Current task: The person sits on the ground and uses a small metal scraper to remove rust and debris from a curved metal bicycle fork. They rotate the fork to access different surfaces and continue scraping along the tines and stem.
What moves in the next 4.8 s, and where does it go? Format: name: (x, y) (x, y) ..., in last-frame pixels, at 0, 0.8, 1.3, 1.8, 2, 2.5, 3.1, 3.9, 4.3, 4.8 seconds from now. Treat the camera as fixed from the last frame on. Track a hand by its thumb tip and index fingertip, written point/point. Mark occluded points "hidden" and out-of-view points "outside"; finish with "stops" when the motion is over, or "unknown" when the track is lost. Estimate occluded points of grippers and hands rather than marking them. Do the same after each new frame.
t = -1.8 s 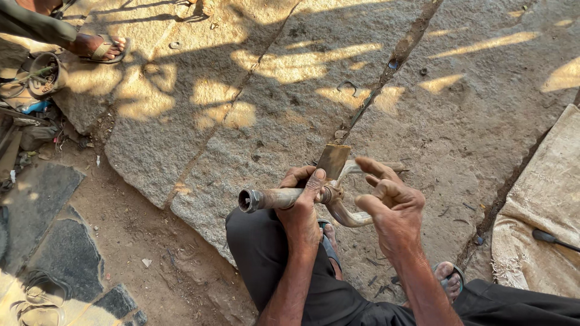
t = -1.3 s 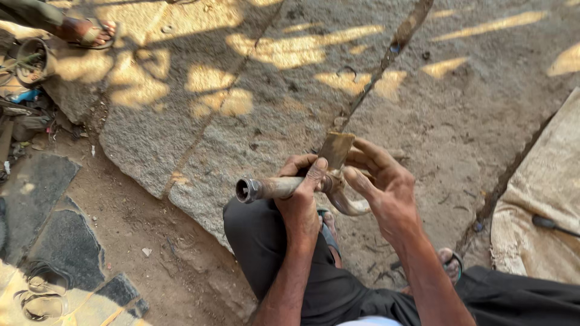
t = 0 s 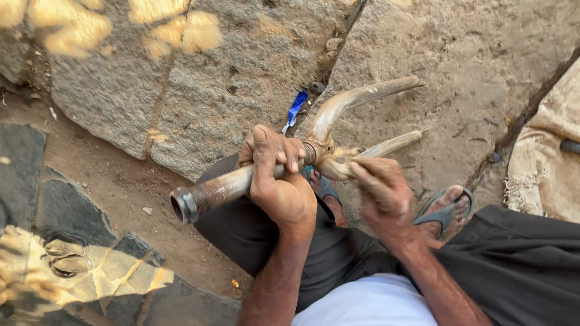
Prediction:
rusty metal bicycle fork: (313, 150) (330, 149) (329, 143) (333, 148) (335, 150) (353, 153) (351, 155) (318, 178) (305, 181) (316, 162)
small flat brown scraper: (352, 166) (345, 159) (344, 147) (341, 160) (350, 152) (376, 166) (360, 165) (340, 168) (379, 163) (372, 157)
left hand: (255, 132)/(273, 157) (252, 159)/(284, 182) (241, 154)/(277, 176) (257, 161)/(281, 180) (265, 165)/(284, 182) (293, 205)/(297, 196) (295, 203)/(295, 195) (274, 196)/(276, 200) (278, 191)/(276, 194) (280, 172)/(285, 183)
right hand: (354, 175)/(346, 156) (345, 188)/(347, 157) (357, 191)/(345, 157) (351, 188)/(338, 162) (359, 167)/(346, 152) (381, 164)/(377, 155) (374, 157)/(363, 153) (336, 181)/(336, 164) (370, 166)/(371, 154) (370, 167)/(369, 155)

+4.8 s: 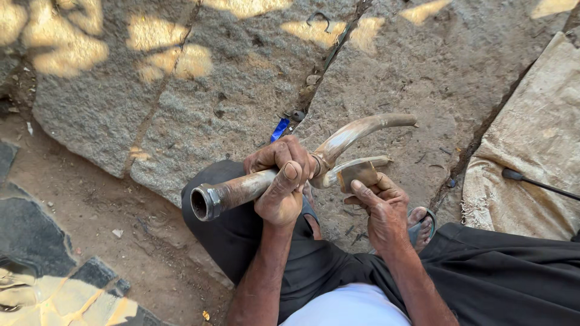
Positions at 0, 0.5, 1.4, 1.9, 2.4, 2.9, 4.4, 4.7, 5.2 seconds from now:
rusty metal bicycle fork: (319, 165) (323, 167) (330, 170) (319, 170) (317, 173) (310, 172) (335, 180) (340, 183) (342, 180)
small flat brown scraper: (357, 176) (341, 182) (336, 181) (330, 178) (331, 176) (328, 176) hidden (377, 161) (355, 157)
left hand: (291, 170)/(290, 184) (290, 169)/(292, 185) (276, 176)/(288, 194) (256, 175)/(276, 195) (261, 172)/(272, 193) (250, 164)/(266, 186) (300, 252)/(287, 229) (307, 261)/(300, 235) (313, 269)/(296, 233)
right hand: (356, 184)/(354, 174) (338, 191)/(339, 174) (344, 198)/(338, 174) (341, 207)/(329, 179) (349, 201)/(333, 174) (341, 205)/(332, 178) (363, 192)/(362, 177) (370, 169)/(379, 156) (351, 174)/(357, 156)

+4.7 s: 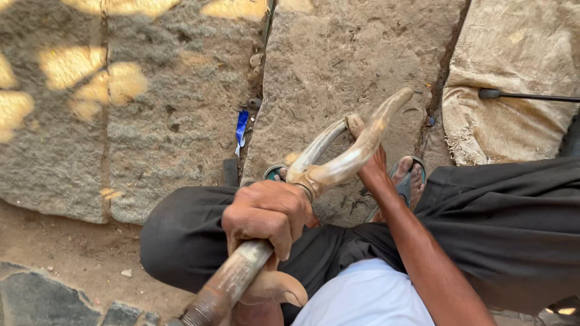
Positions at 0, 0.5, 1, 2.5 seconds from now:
rusty metal bicycle fork: (302, 186) (304, 182) (300, 181) (293, 172)
small flat brown scraper: (353, 125) (328, 130) hidden (320, 163)
left hand: (282, 297)/(278, 253) (291, 303)/(272, 254) (283, 283)/(265, 247) (268, 236)/(254, 230)
right hand: (349, 136)/(354, 119) (330, 148)/(330, 128) (349, 134)/(347, 141) (330, 170)/(319, 154)

